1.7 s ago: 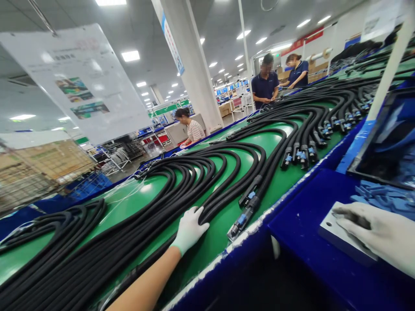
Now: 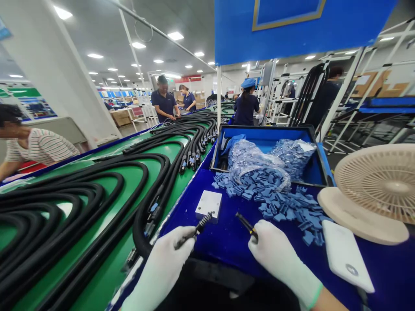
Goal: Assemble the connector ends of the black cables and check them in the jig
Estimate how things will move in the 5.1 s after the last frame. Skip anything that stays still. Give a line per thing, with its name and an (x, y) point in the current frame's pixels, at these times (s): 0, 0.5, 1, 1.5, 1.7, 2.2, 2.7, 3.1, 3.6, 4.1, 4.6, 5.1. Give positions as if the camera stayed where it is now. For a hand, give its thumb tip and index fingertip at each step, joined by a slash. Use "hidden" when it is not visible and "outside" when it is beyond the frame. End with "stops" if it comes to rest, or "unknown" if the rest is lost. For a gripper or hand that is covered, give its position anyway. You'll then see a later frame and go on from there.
black corrugated cable with connector: (139, 235) (155, 216) (161, 211) (169, 208) (165, 207) (174, 205) (173, 221) (168, 215) (181, 175) (190, 147) (197, 151) (169, 156)
yellow-handled pliers: (248, 226) (219, 239) (222, 241) (220, 233) (222, 237) (253, 240) stops
small blue plastic clip: hidden hidden hidden hidden hidden hidden hidden hidden hidden (267, 217) (210, 192) (180, 201)
left hand: (196, 239)/(200, 231) (205, 228)/(210, 219) (209, 218)/(214, 209) (215, 214)/(217, 207) (216, 213)/(218, 205) (224, 234)/(234, 221) (229, 251)/(242, 249) (225, 252)/(227, 233) unknown
right hand: (258, 237)/(259, 243) (225, 264)/(206, 241) (235, 254)/(226, 256) (226, 240)/(224, 238) (232, 243)/(226, 239) (236, 257)/(234, 241) (235, 276)/(233, 243) (239, 262)/(236, 236) (272, 219)/(267, 216) (258, 219)/(253, 208) (206, 199)/(210, 203) (201, 203)/(205, 202)

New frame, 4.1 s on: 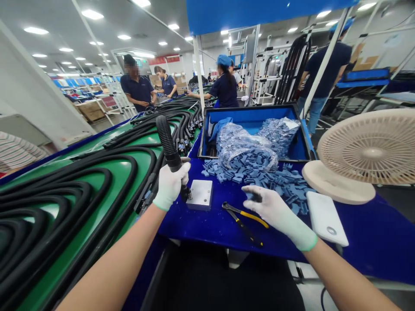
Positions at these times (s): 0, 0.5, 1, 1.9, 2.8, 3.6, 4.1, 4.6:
black corrugated cable with connector: (165, 134) (175, 138) (141, 147) (157, 167) stops
black corrugated cable with connector: hidden hidden hidden (47, 228) (134, 219) (132, 212) (136, 210) (140, 205)
yellow-handled pliers: (244, 219) (244, 219) (244, 219) (244, 219) (236, 214) (207, 231) (210, 229) (223, 212)
small blue plastic clip: (255, 197) (197, 181) (165, 195) (130, 224) hidden hidden hidden hidden
left hand: (191, 165)/(190, 161) (194, 167)/(192, 164) (160, 170)/(163, 170) (69, 270)/(83, 243) (191, 233)/(192, 225) (188, 222)/(194, 215) (199, 206)/(202, 197) (196, 198)/(199, 191)
right hand: (248, 200)/(242, 191) (193, 189)/(198, 192) (189, 193)/(193, 192) (149, 282)/(144, 242) (240, 232)/(244, 225) (216, 249)/(197, 242) (216, 239)/(214, 234) (234, 226)/(227, 219)

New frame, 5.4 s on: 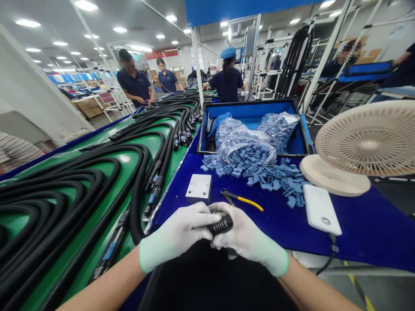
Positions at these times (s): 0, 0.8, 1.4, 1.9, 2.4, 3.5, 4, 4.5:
black corrugated cable with connector: (136, 220) (152, 163) (169, 126) (174, 128) (171, 129) (118, 181) stops
black corrugated cable with connector: hidden hidden hidden hidden hidden (4, 244) (86, 200) (84, 248)
yellow-handled pliers: (239, 200) (239, 200) (239, 200) (239, 200) (239, 200) (239, 200) (239, 200) (229, 205)
small blue plastic clip: hidden hidden (231, 179) (232, 174) (191, 177) (109, 241) hidden hidden
left hand: (210, 231)/(221, 214) (173, 192)/(173, 193) (189, 155)/(187, 153) (192, 159)/(190, 157) (190, 160)/(189, 157) (11, 269)/(9, 269) (101, 223)/(101, 213) (166, 235)/(174, 222)
right hand: (215, 247)/(207, 215) (231, 180)/(233, 180) (235, 182)/(226, 178) (224, 178)/(223, 180) (187, 184)/(194, 186) (177, 206)/(173, 203) (161, 267)/(146, 241) (242, 212)/(242, 214)

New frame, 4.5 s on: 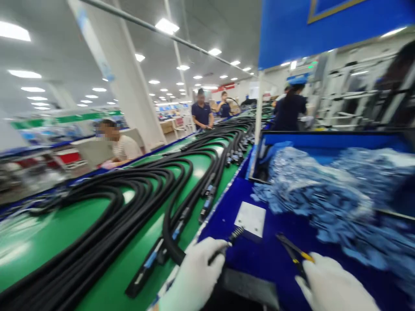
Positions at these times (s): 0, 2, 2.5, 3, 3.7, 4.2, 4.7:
black corrugated cable with connector: (168, 235) hidden hidden (207, 218) (197, 211) (206, 186) (214, 165)
yellow-handled pliers: (298, 257) hidden (352, 276) stops

